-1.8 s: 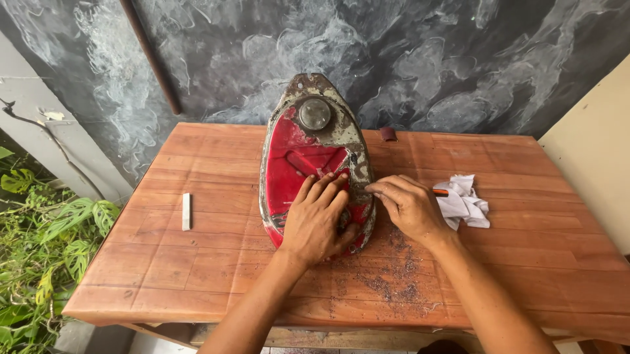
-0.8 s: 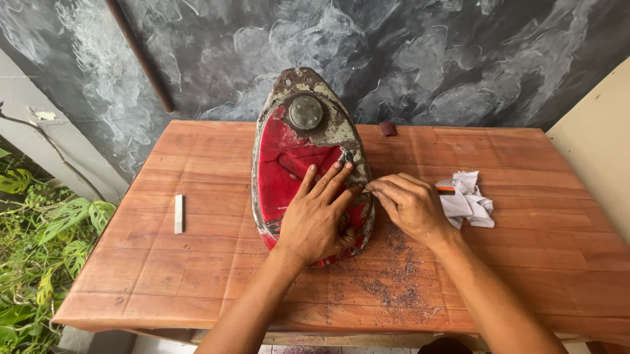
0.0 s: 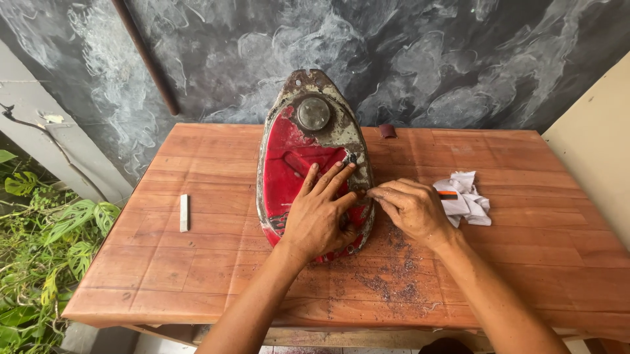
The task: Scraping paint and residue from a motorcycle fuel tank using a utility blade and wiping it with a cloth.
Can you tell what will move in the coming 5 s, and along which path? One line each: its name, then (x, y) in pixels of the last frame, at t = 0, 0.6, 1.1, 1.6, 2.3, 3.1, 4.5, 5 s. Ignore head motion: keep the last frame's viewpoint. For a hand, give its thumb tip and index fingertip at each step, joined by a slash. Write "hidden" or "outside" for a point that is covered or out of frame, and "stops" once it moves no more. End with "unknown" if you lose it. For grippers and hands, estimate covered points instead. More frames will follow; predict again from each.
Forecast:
orange utility knife: (411, 194) (410, 195) (407, 192) (405, 192) (405, 177) (408, 183) (404, 184) (411, 199)
left hand: (348, 233)/(358, 198) (348, 229)/(357, 190) (348, 227)/(358, 184) (350, 226)/(357, 184) (351, 224)/(354, 192) (352, 224)/(353, 187) (352, 223)/(355, 186) (348, 224)/(346, 184)

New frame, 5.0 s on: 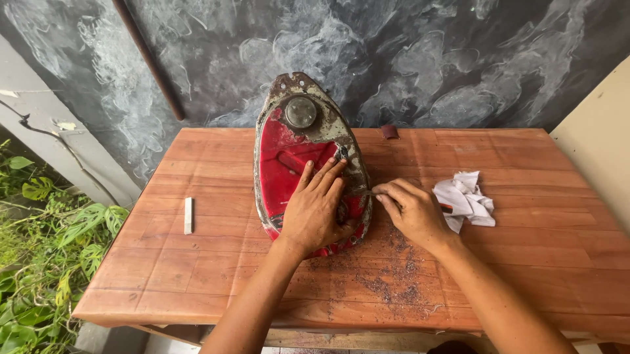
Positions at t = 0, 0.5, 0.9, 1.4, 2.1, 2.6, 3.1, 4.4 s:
orange utility knife: (411, 200) (391, 209) (389, 213) (379, 224) (374, 221) (369, 214) stops
left hand: (348, 226)/(345, 185) (351, 230)/(339, 192) (350, 235)/(334, 195) (354, 235)/(330, 183) stops
right hand: (380, 196)/(374, 189) (365, 200)/(359, 194) (369, 204)/(361, 195) (368, 227)/(360, 216) (367, 226)/(357, 214) (359, 219)/(350, 206) (356, 216)/(347, 205) (360, 216)/(353, 210)

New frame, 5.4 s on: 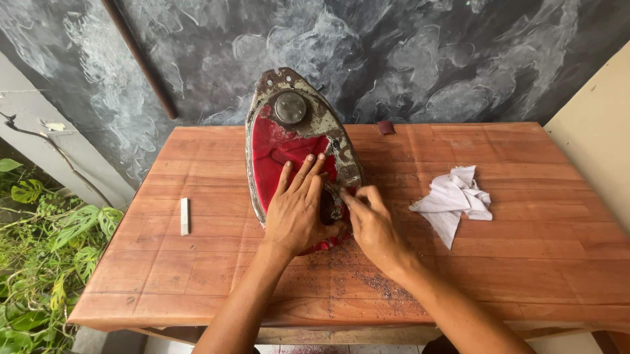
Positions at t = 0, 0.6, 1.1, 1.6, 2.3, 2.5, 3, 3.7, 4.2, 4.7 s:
orange utility knife: (364, 209) (373, 207) (375, 210) (377, 208) (372, 208) (374, 208) (369, 209) (377, 210) stops
left hand: (340, 230)/(325, 180) (343, 226)/(326, 178) (346, 222)/(326, 180) (350, 218)/(326, 181) (345, 217)/(325, 179) (345, 216)/(325, 179) (344, 215)/(324, 178) (345, 213)/(322, 179) (345, 212)/(324, 179) (343, 220)/(323, 178)
right hand: (352, 214)/(344, 205) (360, 202)/(356, 195) (358, 204)/(352, 205) (358, 202)/(354, 199) (353, 202)/(349, 202) (354, 201)/(350, 202) (351, 206)/(346, 204) (354, 200)/(352, 201) (351, 200)/(348, 201) (354, 208)/(347, 191)

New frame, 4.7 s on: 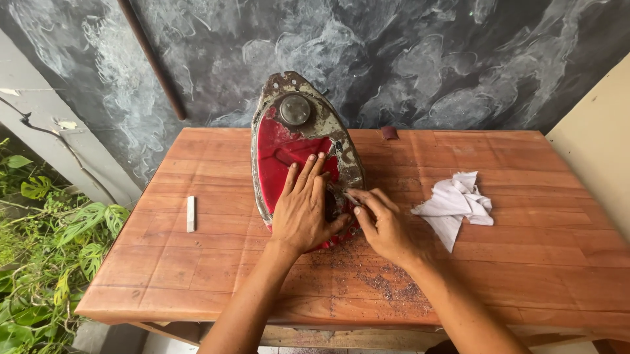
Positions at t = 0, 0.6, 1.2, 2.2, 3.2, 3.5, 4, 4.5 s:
orange utility knife: (379, 213) (417, 210) (421, 227) stops
white cloth rag: (454, 204) (454, 204) (447, 203) (359, 242) (356, 166) (351, 231) (334, 256) (352, 235)
left hand: (346, 221)/(327, 179) (340, 219)/(327, 182) (324, 197)/(325, 176) (318, 208)/(301, 160) (316, 200)/(316, 170) stops
right hand: (358, 209)/(350, 192) (392, 212)/(390, 202) (428, 199)/(442, 173) (378, 238)/(368, 243) (359, 205)/(347, 191) (374, 233)/(365, 229) (355, 250)/(341, 247) (348, 252)/(339, 249)

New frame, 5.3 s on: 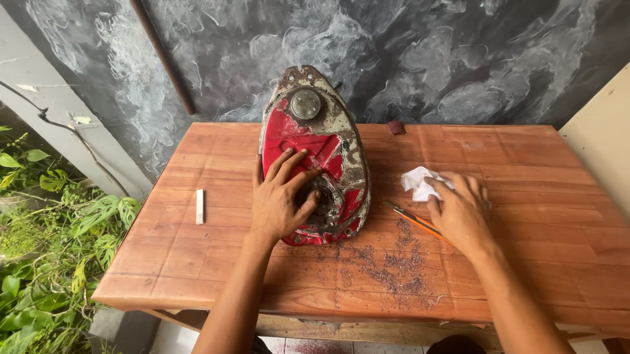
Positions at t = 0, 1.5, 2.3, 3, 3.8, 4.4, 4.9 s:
red and bare-metal motorcycle fuel tank: (313, 156) (352, 185) (343, 181) stops
orange utility knife: (418, 222) (419, 189) (415, 222) (394, 205) (392, 209) (388, 206) (379, 192)
white cloth rag: (425, 184) (449, 191) stops
left hand: (319, 194)/(321, 172) (345, 219)/(329, 172) (369, 233)/(345, 174) (366, 250)/(343, 195) (362, 245)/(342, 193) stops
right hand: (433, 200)/(431, 182) (409, 182)/(414, 173) (396, 215)/(390, 208) (363, 206)/(359, 204) (361, 210)/(359, 204) (360, 207)/(358, 203) (346, 200)/(348, 198)

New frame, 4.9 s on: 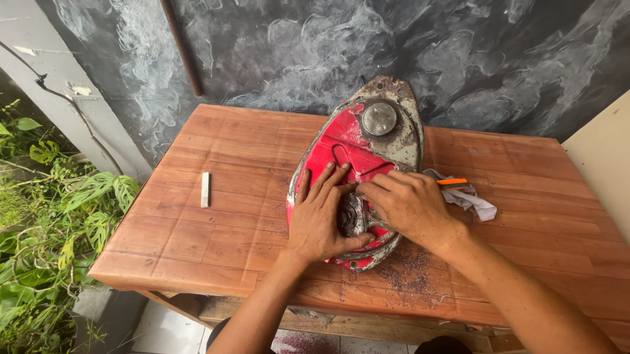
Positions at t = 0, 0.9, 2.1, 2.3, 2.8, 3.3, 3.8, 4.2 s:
red and bare-metal motorcycle fuel tank: (359, 174) (360, 174) (360, 172) (361, 173) (363, 166) (365, 161) stops
orange utility knife: (413, 187) (420, 194) (420, 206) (420, 206) (432, 214) (452, 225) (449, 232) (455, 233)
left hand: (372, 240)/(356, 187) (374, 240)/(354, 187) (374, 237)/(354, 186) (374, 236)/(354, 185) (378, 230)/(364, 180) (385, 217)/(382, 183) (396, 238)/(413, 181) (402, 229)/(420, 186)
right hand: (364, 194)/(365, 193) (370, 199)/(368, 199) (371, 209)/(370, 206) (369, 208)/(368, 206) (390, 208)/(389, 203) (418, 211)/(413, 202) (416, 232)/(407, 227) (426, 229)/(418, 222)

